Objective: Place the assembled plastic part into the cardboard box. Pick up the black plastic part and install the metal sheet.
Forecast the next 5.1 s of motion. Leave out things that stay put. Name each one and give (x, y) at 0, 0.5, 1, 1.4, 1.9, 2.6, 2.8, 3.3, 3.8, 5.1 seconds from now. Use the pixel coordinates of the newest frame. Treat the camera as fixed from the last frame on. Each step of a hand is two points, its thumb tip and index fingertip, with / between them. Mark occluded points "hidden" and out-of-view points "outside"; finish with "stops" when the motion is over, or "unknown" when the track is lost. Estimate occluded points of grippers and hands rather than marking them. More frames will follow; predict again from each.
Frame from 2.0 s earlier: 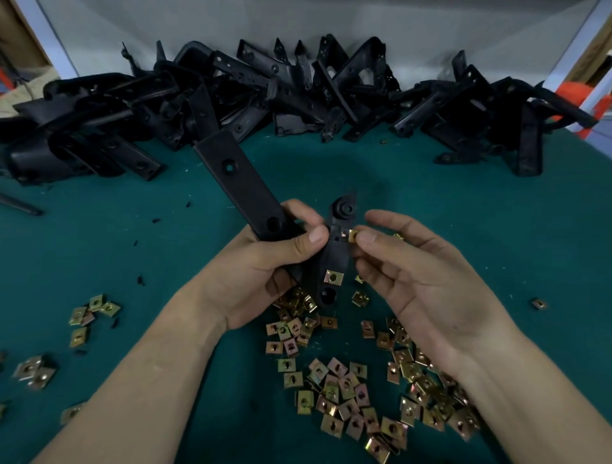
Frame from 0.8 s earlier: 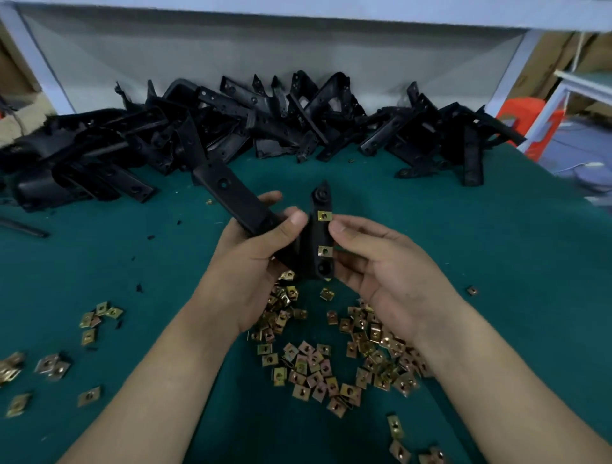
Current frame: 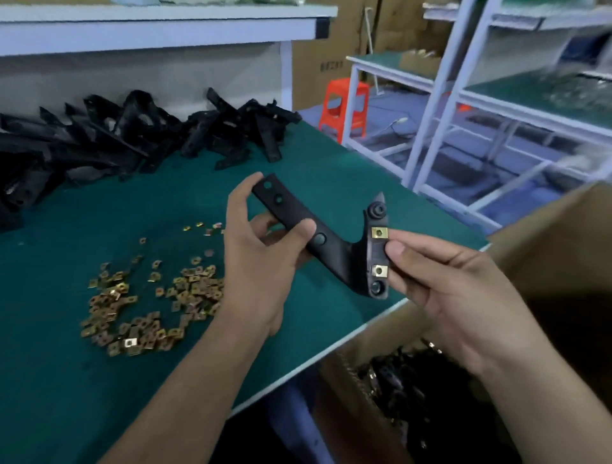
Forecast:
black plastic bracket: (327, 244) (522, 344) (456, 440) hidden hidden hidden hidden hidden hidden hidden
brass metal clip: (380, 232) (594, 356) hidden hidden hidden hidden hidden hidden hidden hidden
bunch of black plastic brackets: (237, 129) (237, 129) (237, 129) (237, 129) (237, 129) (237, 129) (237, 129) (232, 129) (213, 149) (211, 180)
left hand: (309, 223)/(266, 174) (497, 316)/(466, 262) (442, 366)/(442, 336) (398, 314)/(416, 299) (60, 275)/(67, 265) (213, 153)/(210, 143) (239, 149)/(208, 128) (223, 141)/(203, 122) (202, 166)/(183, 141) (39, 241)/(42, 211)
right hand: (395, 251)/(379, 233) outside/(597, 360) (582, 436)/(569, 421) (405, 328)/(398, 309) (256, 226)/(257, 213) (260, 150)/(271, 135) (252, 138)/(273, 118) (241, 138)/(248, 127) (225, 163)/(226, 146) (142, 195)/(132, 198)

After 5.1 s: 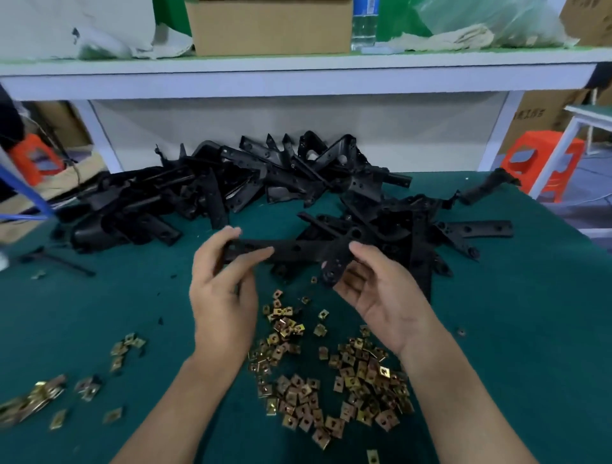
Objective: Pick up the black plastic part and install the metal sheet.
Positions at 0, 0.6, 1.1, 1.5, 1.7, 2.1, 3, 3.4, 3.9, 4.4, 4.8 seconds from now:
black plastic bracket: (296, 252) (242, 281) (225, 282) (227, 282) (238, 281) (245, 284) (214, 276) (213, 278) (226, 275) (239, 274) (242, 274)
brass metal clip: hidden hidden (290, 347) (300, 304) (297, 283) (296, 281) (254, 258) (253, 259) (267, 258) (282, 260) (284, 259)
brass metal clip: hidden hidden hidden hidden hidden hidden hidden (277, 349) (285, 312) (283, 293) (283, 292)
left hand: (247, 264)/(261, 240) (278, 265)/(271, 239) (256, 259)/(267, 247) (260, 261)/(274, 260) (265, 264)/(289, 264) (278, 268)/(298, 269) (242, 251)/(258, 257) (241, 252)/(255, 259) (250, 257)/(272, 258) (266, 265)/(289, 268) (267, 265)/(291, 270)
right hand: (345, 247)/(337, 249) (293, 287)/(283, 288) (284, 356)/(289, 343) (298, 311)/(292, 296) (302, 293)/(299, 286) (304, 285)/(300, 278) (287, 310)/(284, 307) (278, 352)/(264, 340) (291, 314)/(281, 312) (288, 298)/(286, 284) (289, 300)/(285, 286)

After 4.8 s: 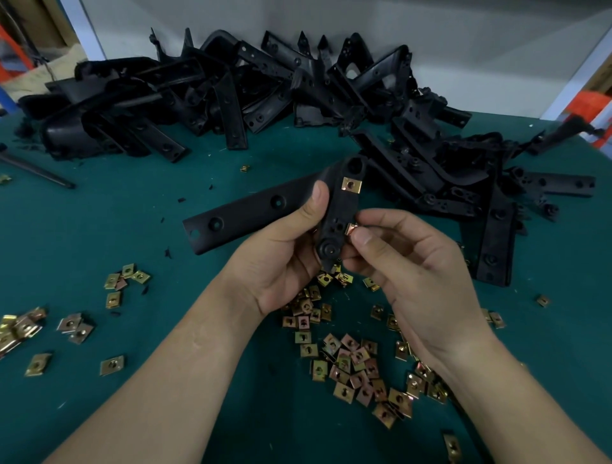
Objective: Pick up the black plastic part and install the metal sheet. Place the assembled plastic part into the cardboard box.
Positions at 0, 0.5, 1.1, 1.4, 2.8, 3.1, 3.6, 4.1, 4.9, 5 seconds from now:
black plastic bracket: (285, 201) (287, 201) (301, 202) (350, 171) outside hidden hidden hidden hidden hidden
brass metal clip: (351, 185) (351, 185) (373, 200) (425, 169) hidden hidden hidden hidden hidden hidden
brass metal clip: (351, 229) (349, 231) (351, 236) (397, 205) hidden hidden hidden hidden hidden hidden
black plastic bracket: (497, 227) (497, 227) (497, 227) (497, 227) (497, 227) (497, 227) (497, 227) (540, 186) (385, 251) (387, 252)
left hand: (329, 190)/(354, 202) (337, 184)/(360, 201) (348, 200)/(374, 202) (305, 174)/(310, 163) outside unknown
right hand: (361, 240)/(353, 222) (358, 242)/(355, 226) (360, 240)/(361, 213) (398, 209)/(410, 171) unknown

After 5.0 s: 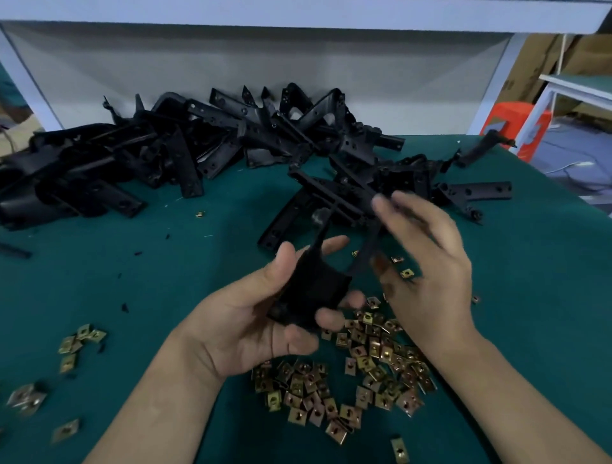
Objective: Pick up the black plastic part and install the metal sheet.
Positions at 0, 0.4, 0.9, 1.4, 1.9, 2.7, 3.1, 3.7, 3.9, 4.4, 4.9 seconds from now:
black plastic bracket: (320, 277) (240, 222) (240, 245) (259, 255) stops
brass metal clip: hidden (351, 327) (346, 306) (338, 287) (338, 307) hidden hidden hidden hidden hidden hidden
left hand: (295, 248)/(348, 243) (237, 241)/(277, 222) (274, 238)/(279, 239) (302, 254)/(283, 256) (300, 257)/(280, 260) (297, 254)/(276, 261) stops
right hand: (377, 243)/(381, 200) (345, 326)/(340, 311) (343, 304)/(335, 298) (346, 283)/(340, 284) (345, 308)/(334, 304) (340, 317)/(333, 314) (325, 321)/(328, 316) (339, 308)/(329, 287) (339, 292)/(321, 281) (316, 344)/(311, 330) (317, 360)/(315, 351)

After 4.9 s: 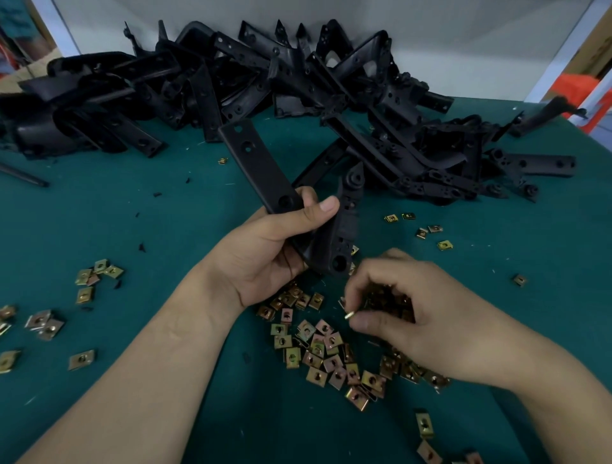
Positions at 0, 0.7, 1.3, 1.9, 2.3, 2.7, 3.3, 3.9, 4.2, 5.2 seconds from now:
black plastic bracket: (289, 206) (294, 207) (300, 212) (312, 226) (297, 217) (268, 192) (277, 198) (288, 204) (288, 204) (293, 207)
brass metal clip: (350, 315) (385, 229) (383, 222) (380, 257) (361, 236) (328, 188) (339, 200) (350, 212) (352, 215) (359, 206)
brass metal clip: hidden hidden hidden hidden hidden (331, 343) (343, 305) (343, 301) (344, 294) (365, 249)
left hand: (334, 207)/(305, 213) (341, 212)/(308, 215) (345, 222)/(318, 218) (363, 251)/(344, 235) (343, 229)/(327, 215) (310, 191)/(295, 185) (321, 198)/(308, 193) (332, 210)/(319, 201) (333, 214)/(322, 204) (341, 222)/(305, 212)
right hand: (343, 323)/(342, 313) (398, 245)/(391, 212) (395, 239)/(394, 221) (387, 276)/(392, 239) (363, 268)/(363, 245) (326, 351)/(329, 336) (345, 303)/(344, 304) (345, 302)/(336, 304) (348, 297)/(327, 291) (372, 263)/(365, 238)

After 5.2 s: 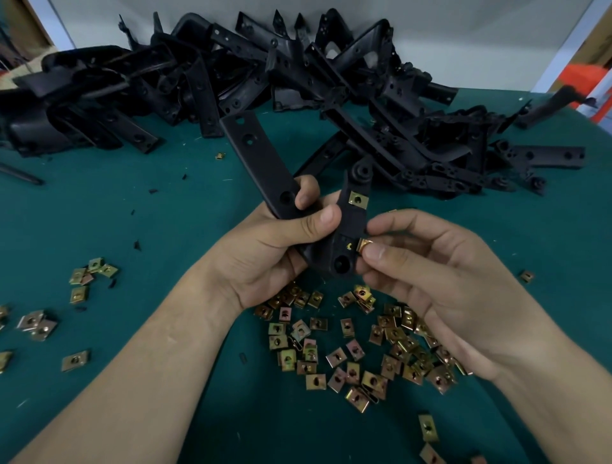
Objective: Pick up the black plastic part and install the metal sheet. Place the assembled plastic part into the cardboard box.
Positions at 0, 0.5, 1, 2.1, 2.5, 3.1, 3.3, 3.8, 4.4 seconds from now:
black plastic bracket: (291, 202) (295, 204) (302, 204) hidden outside hidden hidden hidden hidden
brass metal clip: (359, 200) (365, 204) (376, 204) hidden hidden hidden hidden hidden hidden
black plastic bracket: (368, 144) (368, 144) (368, 144) (368, 144) (368, 144) (368, 144) (368, 144) (395, 151) (284, 167)
left hand: (339, 217)/(302, 208) (346, 221)/(306, 208) (353, 219)/(318, 212) unknown
right hand: (371, 261)/(365, 234) (370, 264)/(359, 240) (369, 254)/(360, 222) unknown

